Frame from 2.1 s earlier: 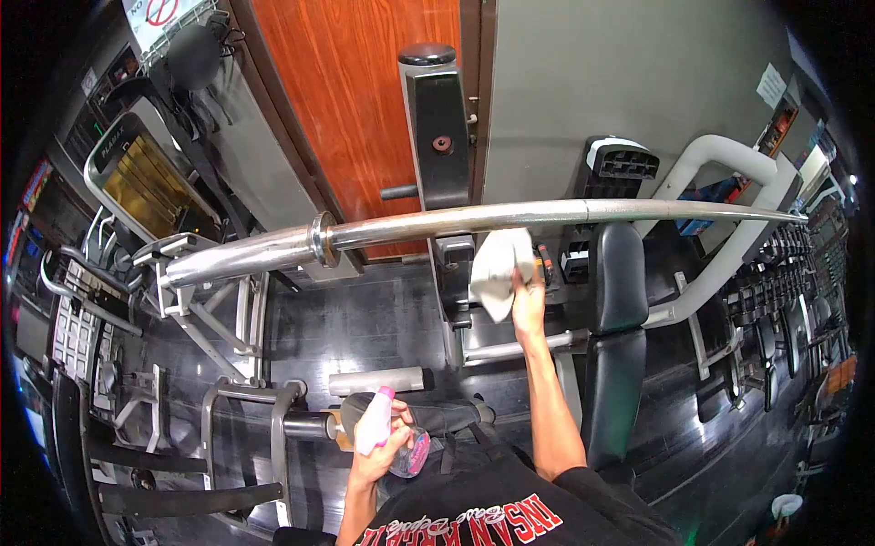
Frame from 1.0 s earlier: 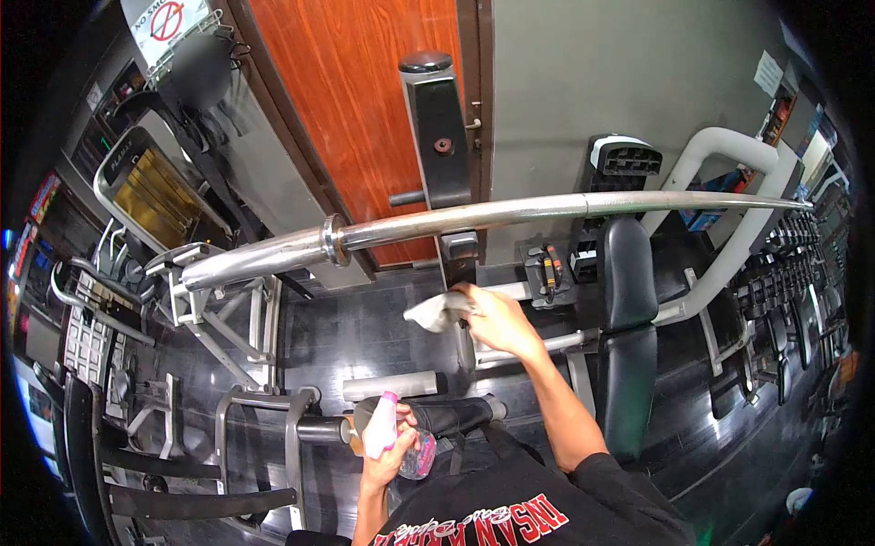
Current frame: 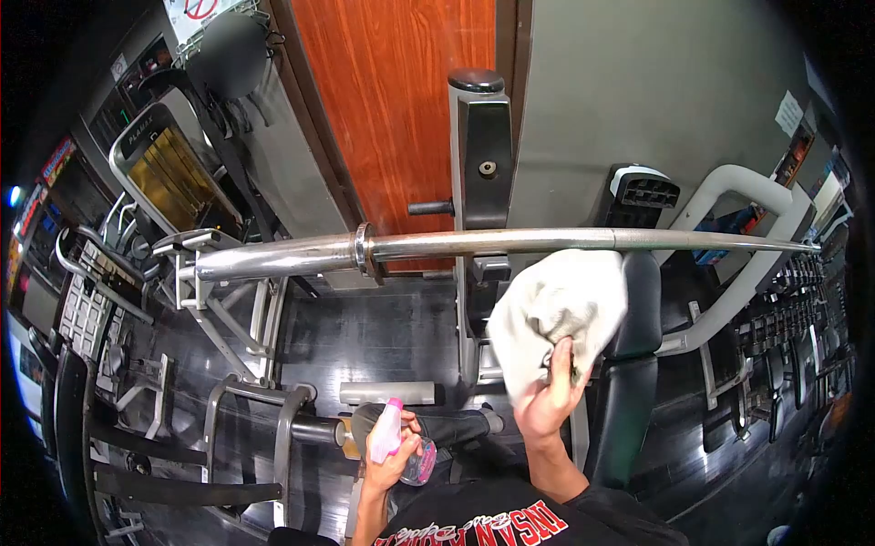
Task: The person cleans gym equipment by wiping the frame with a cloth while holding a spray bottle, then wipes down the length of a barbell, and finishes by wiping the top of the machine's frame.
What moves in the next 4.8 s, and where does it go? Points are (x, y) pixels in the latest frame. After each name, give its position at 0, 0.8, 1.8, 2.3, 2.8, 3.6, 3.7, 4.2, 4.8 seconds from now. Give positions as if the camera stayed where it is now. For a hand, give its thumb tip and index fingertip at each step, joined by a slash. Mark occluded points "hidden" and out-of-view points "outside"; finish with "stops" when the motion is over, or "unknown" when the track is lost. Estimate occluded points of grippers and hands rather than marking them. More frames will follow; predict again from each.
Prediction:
white cleaning cloth: (556, 311) (630, 248) (526, 292) (524, 294) (534, 230) (541, 247) (573, 281) (552, 246) (539, 265)
pink and white spray bottle: (398, 440) (396, 435) (395, 442) (399, 444) (421, 428) (413, 432) (416, 429) (420, 424) (429, 418)
left hand: (418, 438)/(411, 416) (417, 436)/(411, 413) (419, 444)/(414, 421) (422, 446)/(416, 422) (444, 430)/(439, 406) (437, 432)/(431, 407) (442, 429)/(436, 405) (443, 424)/(438, 400) (454, 420)/(448, 395)
right hand: (553, 346)/(566, 312) (608, 272)/(621, 244) (542, 293)/(541, 277) (552, 266)/(533, 255) (541, 254)/(534, 218) (571, 289)/(549, 251) (603, 277)/(593, 245) (581, 200)/(583, 179) (532, 237)/(534, 222)

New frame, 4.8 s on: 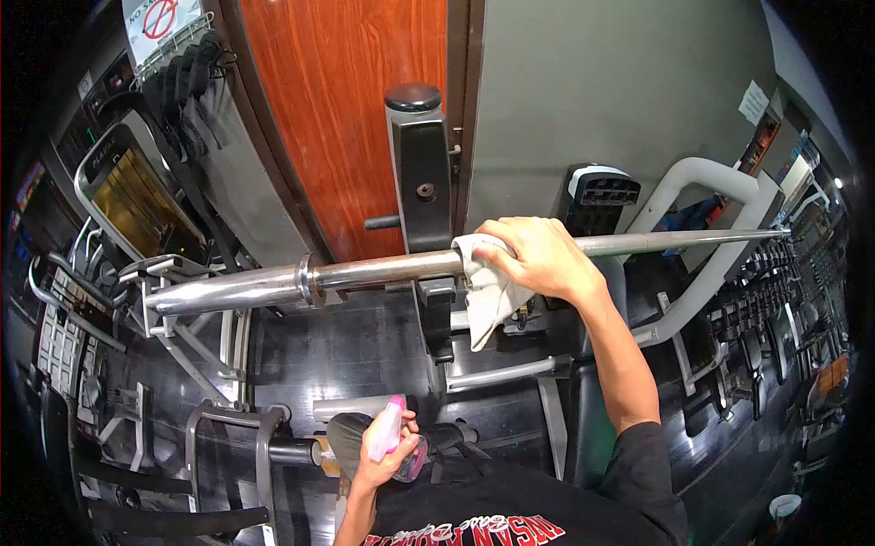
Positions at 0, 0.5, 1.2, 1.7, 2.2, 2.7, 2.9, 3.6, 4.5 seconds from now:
white cleaning cloth: (488, 283) (474, 271) (427, 350) (424, 348) (463, 367) (461, 379) (470, 387) (418, 360) (452, 345)
pink and white spray bottle: (394, 438) (388, 440) (377, 440) (381, 444) (368, 443) (379, 438) (377, 440) (381, 452) (389, 448)
left hand: (418, 439)/(410, 414) (411, 438)/(403, 416) (400, 439)/(391, 417) (404, 444)/(396, 422) (391, 442)/(383, 421) (403, 436)/(395, 415) (401, 439)/(393, 418) (404, 451)/(396, 429) (412, 447)/(405, 427)
right hand: (479, 255)/(482, 238) (483, 242)/(488, 232) (442, 329)/(448, 315) (434, 337)/(447, 334) (473, 354)/(460, 354) (464, 365)/(445, 360) (474, 374)/(455, 370) (435, 355)/(435, 340) (477, 357)/(463, 336)

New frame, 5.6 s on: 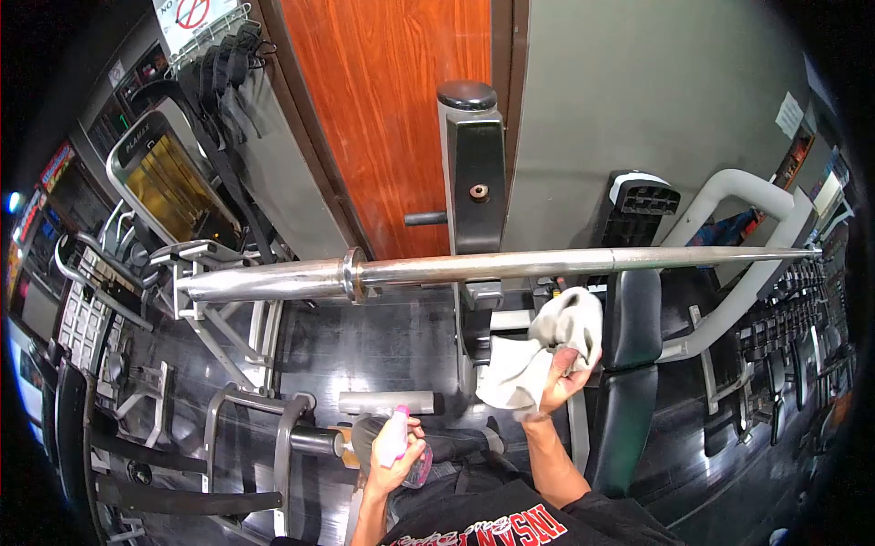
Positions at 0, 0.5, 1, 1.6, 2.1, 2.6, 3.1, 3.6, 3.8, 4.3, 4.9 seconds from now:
white cleaning cloth: (540, 352) (478, 331) (481, 310) (496, 294) (516, 288) (548, 266) (531, 262) (543, 263) (544, 266) (548, 251) (609, 311)
pink and white spray bottle: (401, 444) (413, 444) (409, 447) (413, 442) (421, 434) (421, 428) (428, 421) (425, 419) (427, 422) (422, 431) (434, 427)
left hand: (424, 443)/(417, 422) (436, 446)/(430, 424) (433, 448)/(426, 427) (438, 444)/(431, 421) (443, 438)/(438, 415) (444, 429)/(439, 406) (452, 425)/(448, 401) (448, 424)/(444, 399) (451, 427)/(447, 402) (446, 434)/(443, 412) (460, 434)/(458, 409)
right hand: (554, 340)/(561, 322) (490, 307)/(477, 279) (502, 286)/(496, 261) (508, 280)/(499, 252) (525, 270)/(517, 244) (568, 237)/(576, 212) (560, 271)/(545, 245) (552, 270)/(554, 231) (551, 271)/(552, 235) (560, 276)/(551, 251) (604, 316)/(633, 304)

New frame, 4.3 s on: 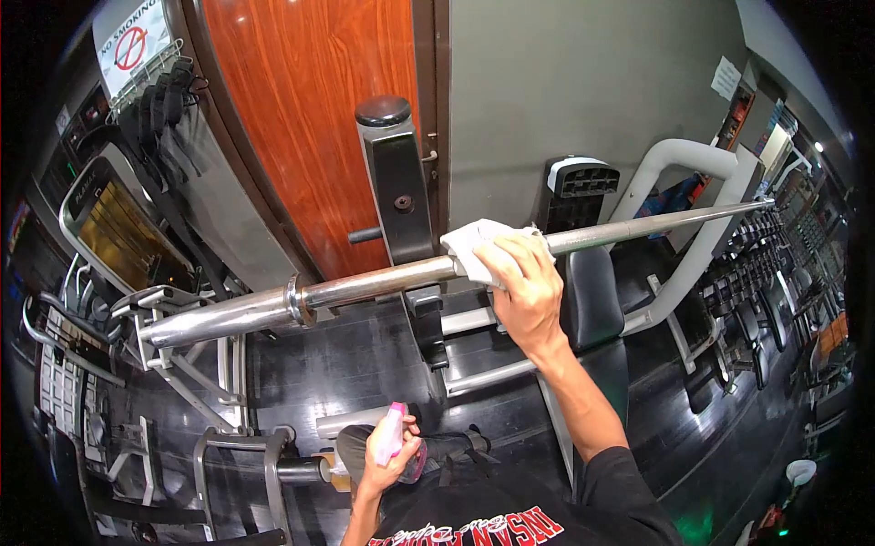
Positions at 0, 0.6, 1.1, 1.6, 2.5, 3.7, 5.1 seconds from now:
white cleaning cloth: (481, 248) (553, 295) (522, 250) (550, 236) (476, 284) (569, 216) (497, 296)
pink and white spray bottle: (395, 441) (405, 436) (416, 442) (408, 441) (408, 440) (407, 446) (467, 408)
left hand: (419, 441)/(412, 419) (432, 438)/(425, 414) (442, 443)/(436, 419) (433, 443)/(425, 419) (430, 441)/(424, 417) (430, 445)/(422, 422) (496, 407)/(485, 382)
right hand: (497, 270)/(483, 248) (548, 301)/(575, 285) (520, 283)/(520, 251) (552, 255)/(556, 227) (475, 313)/(476, 291) (570, 214)/(570, 209) (516, 284)/(500, 285)

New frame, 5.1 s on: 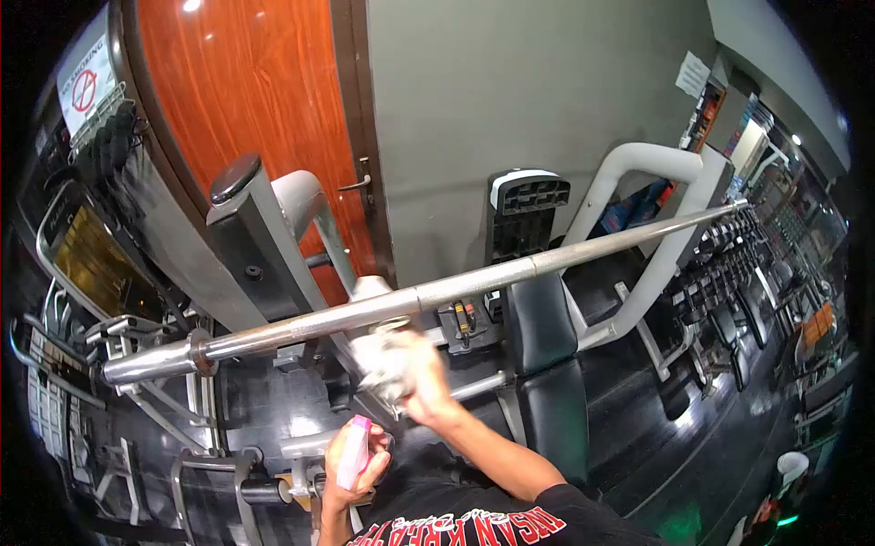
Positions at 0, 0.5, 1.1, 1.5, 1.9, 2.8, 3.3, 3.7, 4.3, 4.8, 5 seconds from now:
white cleaning cloth: (380, 347) (382, 324) (388, 375) (335, 304) (327, 313) (355, 303) (521, 247) (452, 282) (460, 312) (469, 270) (488, 323)
pink and white spray bottle: (355, 455) (380, 445) (380, 470) (380, 475) (399, 461) (396, 449) (411, 442) (412, 440) (411, 444) (408, 457) (412, 456)
left hand: (387, 454)/(373, 431) (410, 443)/(395, 422) (410, 461)/(392, 441) (410, 463)/(392, 446) (427, 452)/(413, 436) (429, 442)/(411, 421) (443, 437)/(428, 414) (443, 434)/(430, 413) (442, 441)/(430, 420) (440, 453)/(426, 433) (441, 453)/(429, 432)
right hand: (398, 335)/(387, 333) (393, 328)/(389, 322) (403, 385)/(389, 352) (363, 326)/(345, 298) (359, 342)/(333, 324) (401, 318)/(372, 306) (547, 263)/(527, 234) (460, 290)/(455, 264) (479, 343)/(470, 327) (501, 289)/(474, 273) (511, 311)/(491, 308)

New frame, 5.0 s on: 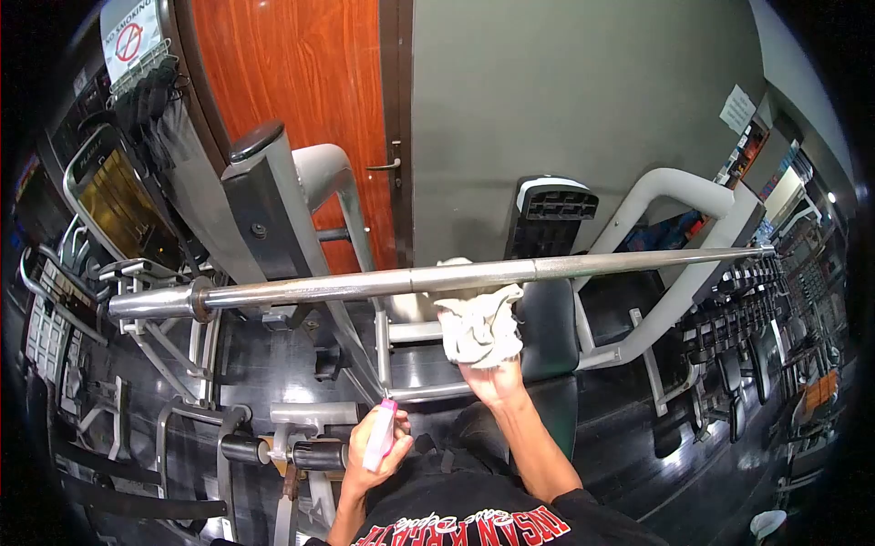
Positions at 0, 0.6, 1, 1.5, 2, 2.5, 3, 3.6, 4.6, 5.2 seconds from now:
white cleaning cloth: (479, 319) (491, 272) (458, 280) (466, 285) (482, 273) (447, 281) (456, 282) (418, 296) (513, 284) (465, 274)
pink and white spray bottle: (380, 437) (379, 435) (376, 437) (381, 442) (383, 445) (389, 440) (389, 443) (382, 434) (386, 428) (394, 417)
left hand: (410, 441)/(402, 416) (408, 438)/(400, 414) (407, 440)/(399, 417) (412, 445)/(404, 422) (413, 448)/(405, 426) (418, 443)/(411, 422) (418, 448)/(410, 425) (413, 436)/(404, 413) (416, 432)/(407, 405) (422, 423)/(416, 395)
right hand: (504, 311)/(485, 305) (504, 258)/(502, 232) (467, 272)/(465, 241) (449, 256)/(461, 255) (497, 263)/(494, 247) (463, 289)/(450, 253) (471, 274)/(456, 247) (443, 281)/(434, 249) (511, 287)/(518, 256) (471, 254)/(477, 251)

